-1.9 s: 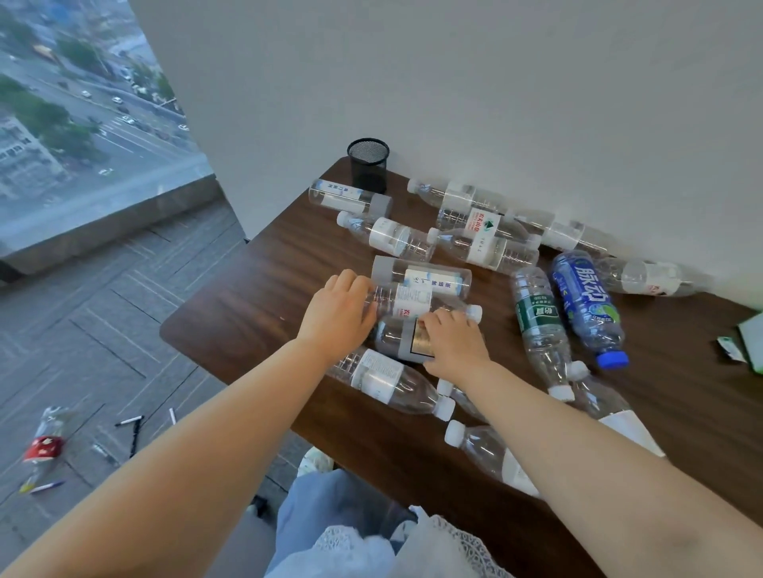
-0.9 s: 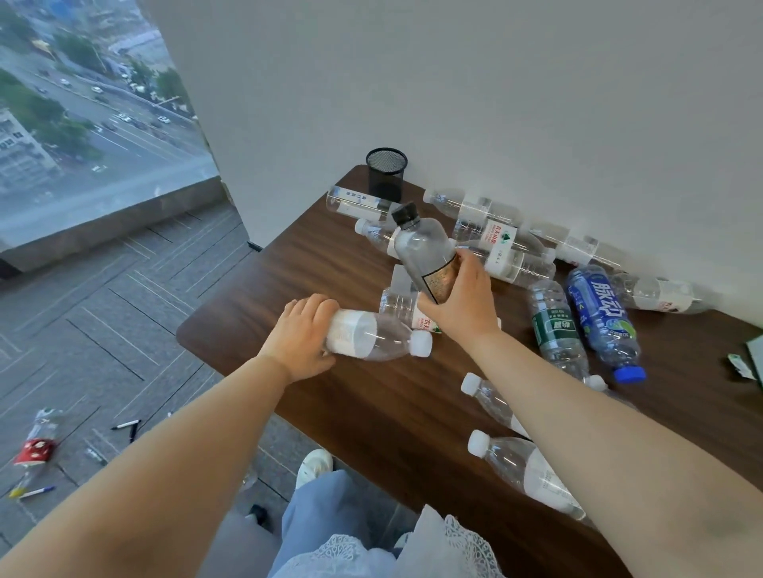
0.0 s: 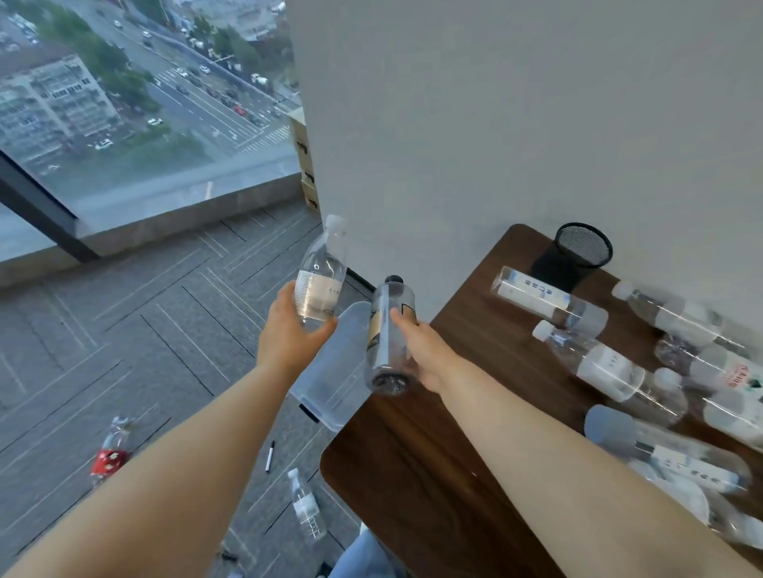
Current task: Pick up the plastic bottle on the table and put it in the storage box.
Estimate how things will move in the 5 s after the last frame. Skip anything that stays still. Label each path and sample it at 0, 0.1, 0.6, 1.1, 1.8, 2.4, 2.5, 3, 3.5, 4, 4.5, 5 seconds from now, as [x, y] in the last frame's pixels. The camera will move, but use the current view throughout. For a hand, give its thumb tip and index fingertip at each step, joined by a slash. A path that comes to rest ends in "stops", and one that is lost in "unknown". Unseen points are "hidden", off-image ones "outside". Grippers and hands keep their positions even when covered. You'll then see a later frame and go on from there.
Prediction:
black-capped bottle with gold label: [391, 335] [380, 330] [346, 369] stops
clear bottle with white label: [321, 280] [313, 287] [337, 323] [348, 391] stops
clear bottle with red-and-white label: [685, 501] [685, 501] [685, 501] [685, 501] [685, 501] [682, 505] [676, 511] [729, 494] outside [369, 497] [208, 395] [277, 366]
clear bottle with white label: outside outside outside outside outside outside outside outside outside outside [296, 400] [323, 427]
left hand: [338, 319]/[301, 282] [325, 319]/[290, 286] [331, 339]/[305, 305] [326, 327]/[325, 326] [519, 371]/[515, 373] [681, 547]/[711, 480] [673, 544]/[707, 476] [690, 531]/[721, 469] outside [377, 541]/[327, 507] [220, 430]/[180, 397] [281, 394]/[258, 363]
right hand: [380, 302]/[387, 324] [370, 297]/[387, 318] [388, 309]/[403, 302] [392, 316]/[386, 315] [585, 385]/[572, 380] outside outside outside outside outside [318, 399]/[320, 377] [318, 371]/[321, 352]

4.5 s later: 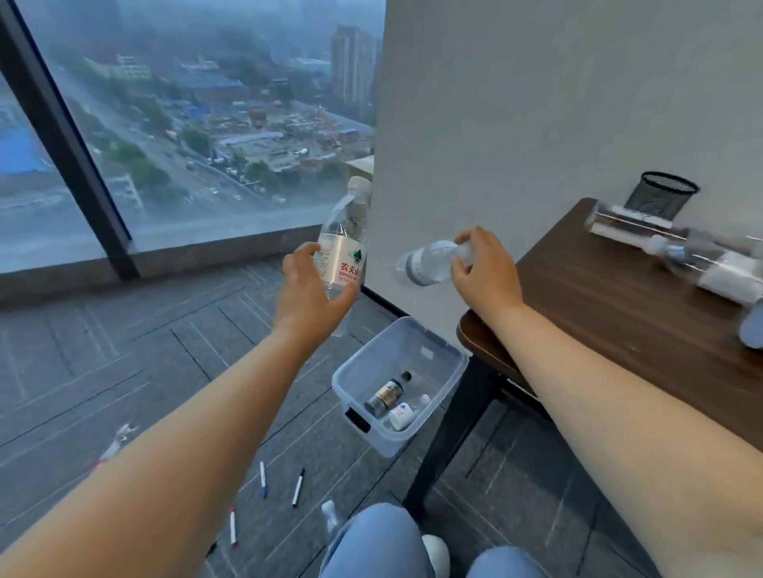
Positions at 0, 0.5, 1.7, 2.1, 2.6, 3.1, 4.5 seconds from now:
clear bottle with red-and-white label: [342, 250] [379, 283] hidden hidden hidden hidden hidden
clear bottle with white label: [432, 262] [426, 348] hidden hidden hidden hidden hidden
left hand: [354, 282]/[317, 245] [387, 304]/[360, 278] [433, 273]/[435, 278] [627, 308]/[627, 313] outside outside outside
right hand: [459, 255]/[458, 238] [438, 264]/[435, 255] [483, 266]/[475, 267] [686, 329]/[674, 331] outside outside outside

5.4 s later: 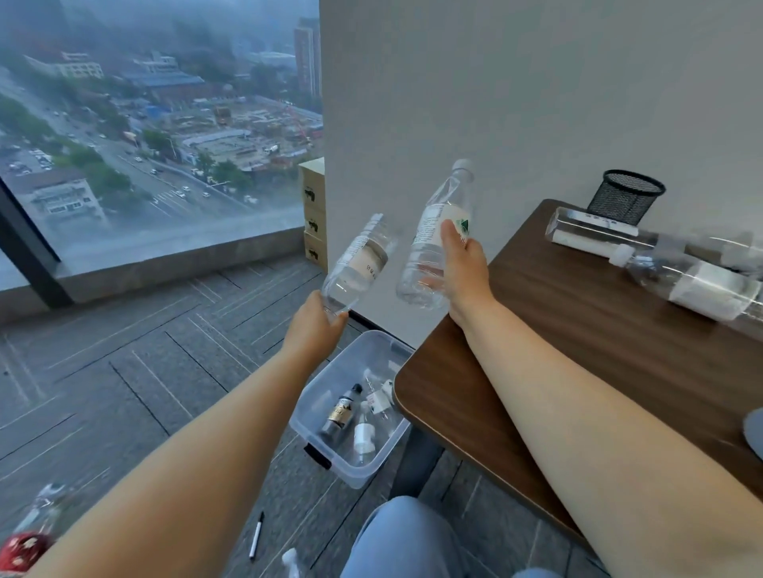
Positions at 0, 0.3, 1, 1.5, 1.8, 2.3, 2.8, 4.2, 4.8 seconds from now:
clear bottle with white label: [360, 265] [368, 379] hidden hidden hidden hidden hidden hidden hidden
cylindrical bottle with wide gray cap: [753, 431] [753, 431] [753, 431] [753, 431] [753, 431] outside outside [388, 230] [383, 400]
clear bottle with green label: outside outside outside outside outside outside outside [499, 205] [372, 255]
left hand: [347, 311]/[324, 298] [354, 325]/[317, 299] [313, 297]/[314, 295] [395, 277]/[400, 275] [553, 303]/[559, 303] outside outside [395, 280]/[358, 238] [315, 287]/[306, 276]
right hand: [444, 221]/[442, 236] [442, 224]/[443, 240] [380, 257]/[383, 255] [464, 258]/[453, 261] [627, 278]/[617, 285] outside outside [501, 240]/[513, 235] [404, 256]/[419, 254]

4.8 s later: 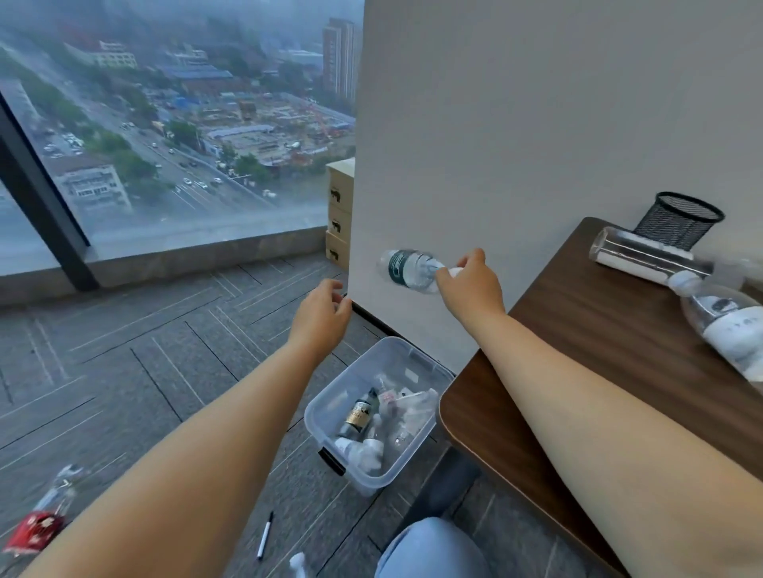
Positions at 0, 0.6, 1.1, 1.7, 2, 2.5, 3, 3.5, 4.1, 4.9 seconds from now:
clear bottle with green label: [417, 269] [393, 435] stops
clear bottle with white label: [733, 330] [733, 330] [733, 330] [733, 330] [716, 342] [745, 330] outside outside [471, 168] [363, 286]
clear bottle with white label: outside outside outside outside outside outside outside outside [583, 260] [351, 415]
left hand: [348, 295]/[339, 283] [351, 297]/[352, 292] [396, 283]/[400, 283] [649, 330]/[653, 309] [723, 333]/outside outside outside outside [522, 226]/[454, 191] [378, 313]/[343, 296]
right hand: [444, 270]/[458, 268] [416, 292]/[424, 283] [461, 285]/[456, 291] [755, 339]/[751, 356] outside outside outside outside [600, 249]/[604, 220] [428, 325]/[436, 329]

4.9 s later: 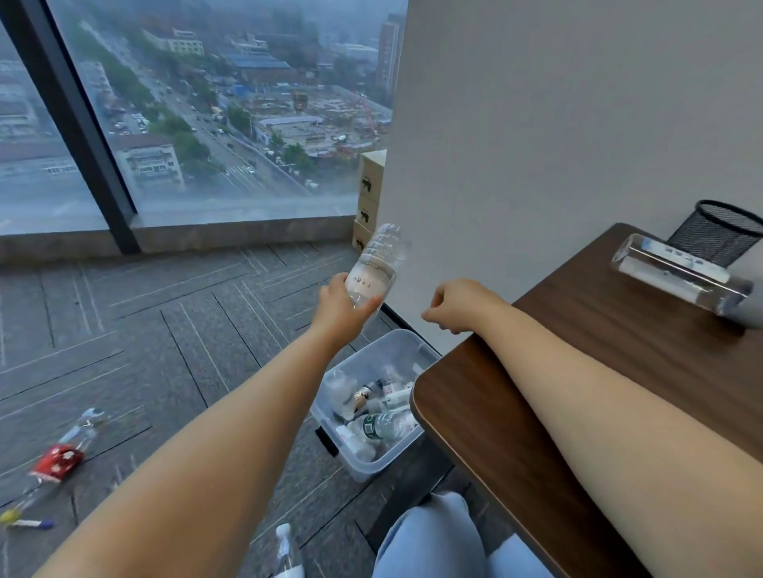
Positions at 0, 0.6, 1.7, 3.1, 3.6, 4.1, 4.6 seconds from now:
cylindrical bottle with wide gray cap: [688, 279] [688, 279] [688, 279] outside outside [388, 191] [352, 240]
clear bottle with red-and-white label: outside outside outside outside outside [452, 213] [393, 360]
left hand: [380, 295]/[349, 275] [369, 288]/[361, 282] [735, 298]/[735, 308] outside [718, 263]/[747, 200] [399, 222]/[354, 178] [370, 265]/[339, 228]
right hand: [428, 311]/[437, 317] [440, 301]/[441, 301] outside outside outside [456, 243]/[490, 220] [412, 248]/[443, 222]

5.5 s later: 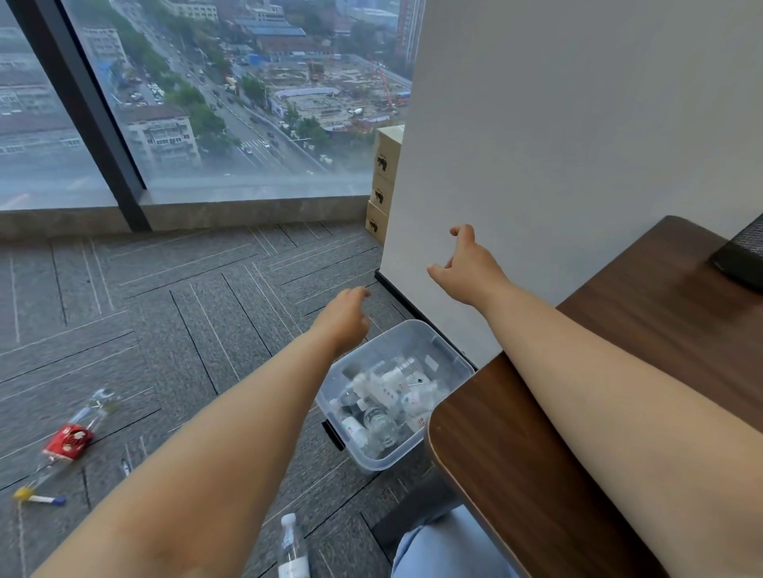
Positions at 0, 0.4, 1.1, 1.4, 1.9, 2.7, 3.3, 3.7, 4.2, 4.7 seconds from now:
blue-labeled bottle with blue cap: outside outside outside outside outside outside outside outside outside [596, 147]
clear bottle with white label: outside outside outside outside outside outside outside outside outside [716, 178]
left hand: [362, 314]/[366, 290] [366, 295]/[377, 297] [623, 277]/[626, 274] outside outside outside outside outside outside [627, 196]/[556, 126]
right hand: [431, 263]/[453, 230] [430, 273]/[440, 250] [715, 295]/[697, 290] outside outside unknown

